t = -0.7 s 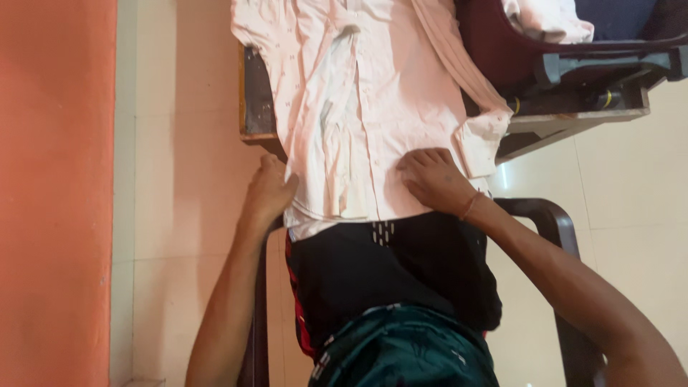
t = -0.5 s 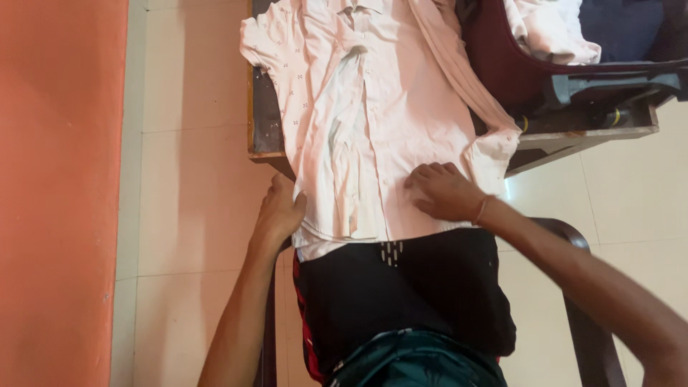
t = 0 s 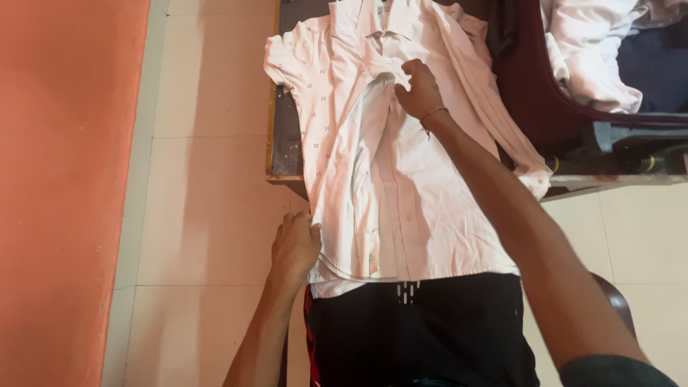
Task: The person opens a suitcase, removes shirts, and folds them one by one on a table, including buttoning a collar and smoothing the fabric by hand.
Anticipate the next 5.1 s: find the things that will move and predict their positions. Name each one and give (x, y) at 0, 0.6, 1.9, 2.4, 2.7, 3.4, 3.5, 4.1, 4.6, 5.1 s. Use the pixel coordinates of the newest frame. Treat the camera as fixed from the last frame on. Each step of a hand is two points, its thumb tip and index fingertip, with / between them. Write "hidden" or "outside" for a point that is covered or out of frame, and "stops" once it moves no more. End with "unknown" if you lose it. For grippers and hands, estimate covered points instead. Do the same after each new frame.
pale pink long-sleeved shirt: (409, 151) (395, 143) (373, 140) (392, 151) (396, 160) (397, 177) (397, 177) (396, 176) (397, 173) (399, 167)
left hand: (318, 226)/(310, 223) (322, 229)/(309, 230) (338, 223)/(318, 220) (354, 241)/(342, 241) (355, 240)/(359, 243) (375, 247)/(362, 256) (376, 246)/(364, 257) (379, 257)/(375, 270) (359, 235)/(341, 218) (355, 221)/(344, 212)
right hand: (396, 88)/(405, 71) (349, 60)/(357, 61) (320, 127)/(319, 116) (428, 255)/(419, 232) (414, 265)/(410, 242) (390, 260)/(386, 252) (388, 261)/(384, 253) (383, 271)/(385, 262) (385, 268)/(386, 255) (384, 269)/(382, 257)

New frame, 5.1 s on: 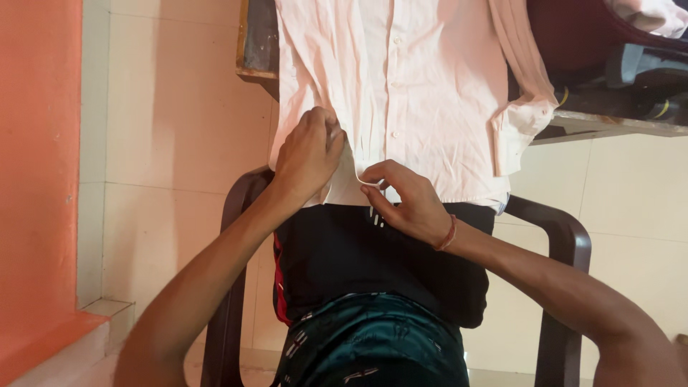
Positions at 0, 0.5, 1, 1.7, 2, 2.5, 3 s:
pale pink long-sleeved shirt: (400, 75) (392, 75) (395, 73) (395, 87) stops
right hand: (364, 190)/(364, 177) (359, 175)/(362, 157) (346, 132)/(347, 134) (351, 136)/(348, 133) (350, 136)/(351, 134) (351, 133)/(351, 134) (354, 130)/(344, 138)

